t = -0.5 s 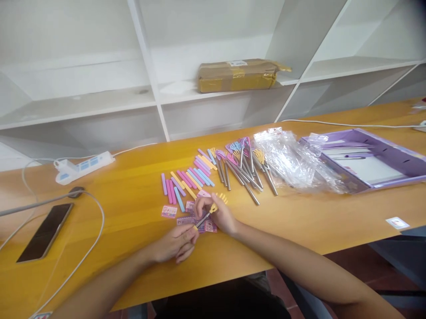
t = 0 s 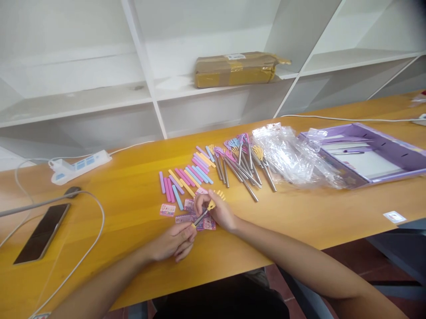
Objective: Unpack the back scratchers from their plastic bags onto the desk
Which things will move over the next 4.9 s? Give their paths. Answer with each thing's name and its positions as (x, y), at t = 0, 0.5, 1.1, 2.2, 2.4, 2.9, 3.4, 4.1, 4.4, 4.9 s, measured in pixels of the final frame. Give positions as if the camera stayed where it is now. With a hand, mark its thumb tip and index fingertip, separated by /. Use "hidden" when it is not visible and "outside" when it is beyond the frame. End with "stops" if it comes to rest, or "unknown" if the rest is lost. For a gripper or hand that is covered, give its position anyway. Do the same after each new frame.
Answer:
yellow telescopic back scratcher: (197, 222) (196, 224) (194, 222) (269, 183) (269, 187) (265, 191) (180, 216) (178, 219) stops
left hand: (194, 227)/(190, 242) (195, 227)/(198, 237) (193, 227)/(193, 239) (166, 205)/(161, 212) (166, 211)/(160, 216) (167, 213)/(165, 218) (175, 219)/(176, 223) (174, 222)/(172, 227) (175, 222)/(171, 229) (174, 224)/(169, 230)
right hand: (209, 188)/(201, 215) (205, 192)/(197, 216) (209, 188)/(205, 209) (404, 145)/(401, 151) (407, 144)/(391, 156) (390, 150)/(380, 164) (206, 182)/(195, 202) (200, 199)/(188, 216) stops

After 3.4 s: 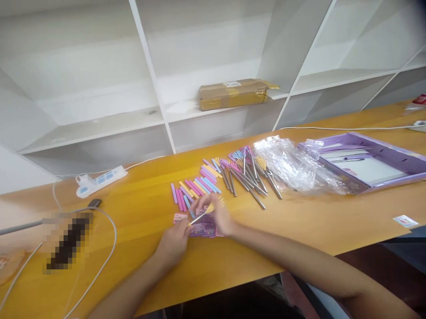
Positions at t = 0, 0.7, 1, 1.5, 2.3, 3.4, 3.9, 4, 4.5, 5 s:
yellow telescopic back scratcher: (194, 222) (193, 224) (192, 225) (193, 225) (220, 208) (290, 226) (280, 209) (280, 210) (241, 192) (192, 226)
left hand: (189, 226)/(190, 230) (189, 229)/(187, 234) (190, 229)/(186, 236) (189, 230)/(184, 237) (188, 227)/(183, 233) (184, 233)/(179, 237) (174, 224)/(169, 228) (175, 225)/(170, 228) (184, 226)/(181, 233) (190, 230)/(185, 240)
right hand: (217, 189)/(208, 208) (213, 204)/(202, 220) (212, 202)/(203, 219) (211, 203)/(203, 219) (273, 167)/(265, 185) unknown

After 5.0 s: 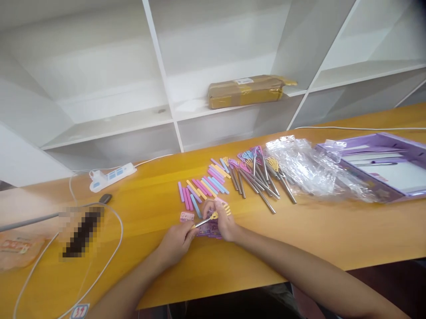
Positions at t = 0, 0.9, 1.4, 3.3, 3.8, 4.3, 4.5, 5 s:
yellow telescopic back scratcher: (198, 225) (195, 223) (194, 222) (267, 195) (263, 194) (217, 197) (199, 228) (196, 222)
left hand: (196, 229)/(191, 239) (192, 228)/(189, 231) (191, 227)/(189, 230) (187, 223)/(187, 227) (186, 222)/(187, 226) (187, 221)/(188, 219) (195, 231)/(197, 230) (190, 228)/(194, 222)

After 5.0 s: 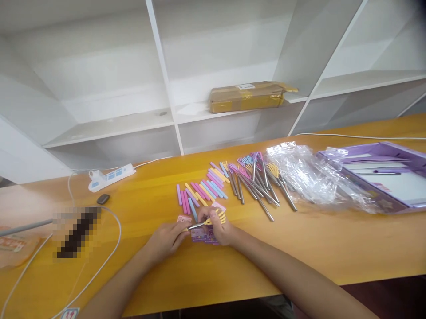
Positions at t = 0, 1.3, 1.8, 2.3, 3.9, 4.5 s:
yellow telescopic back scratcher: (192, 227) (189, 226) (236, 196) (251, 202) (188, 220) (188, 222)

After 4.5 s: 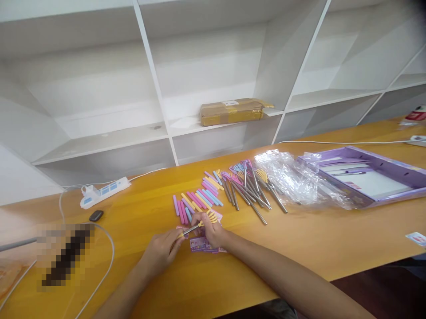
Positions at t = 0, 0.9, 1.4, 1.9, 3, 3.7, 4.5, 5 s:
yellow telescopic back scratcher: (187, 231) (187, 231) (183, 222) (254, 204) (238, 206) (189, 230) (186, 223) (202, 224)
clear plastic bag: hidden hidden hidden hidden hidden hidden (308, 170) (203, 195)
left hand: (182, 239)/(185, 233) (181, 239)/(185, 233) (178, 230)/(180, 232) (186, 240)/(187, 246) (181, 234)/(181, 240) (187, 234)/(187, 244) (184, 228)/(185, 224) (208, 240)/(207, 228)
right hand: (202, 215)/(194, 232) (201, 212)/(194, 230) (199, 198)/(193, 214) (337, 141)/(322, 154) (316, 161)/(305, 167) (253, 178)/(251, 181) (298, 166)/(312, 165) (209, 210)/(217, 213)

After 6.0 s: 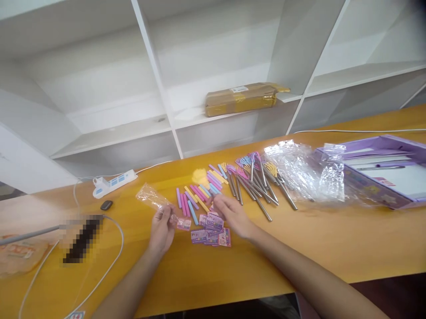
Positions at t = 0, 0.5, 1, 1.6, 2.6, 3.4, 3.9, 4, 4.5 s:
yellow telescopic back scratcher: (213, 200) (201, 217) (202, 212) (202, 212) (180, 218) (172, 211) (171, 212) (170, 212) (171, 205)
clear plastic bag: (155, 203) (149, 198) (157, 204) (158, 205) (148, 212) (145, 203) (163, 206) (164, 207) (167, 203)
left hand: (169, 207)/(171, 209) (162, 203)/(164, 205) (165, 203)/(167, 203) (171, 205)/(173, 203) (186, 215)/(190, 217) (172, 206)/(177, 208) (192, 224)/(200, 230) (196, 228)/(201, 232) (188, 215)/(189, 220)
right hand: (215, 198)/(212, 208) (201, 217)/(210, 229) (202, 213)/(210, 224) (202, 214)/(210, 224) (197, 224)/(201, 231) (199, 224)/(203, 233) (197, 237)/(204, 234) (197, 236)/(205, 235) (199, 235)/(193, 231)

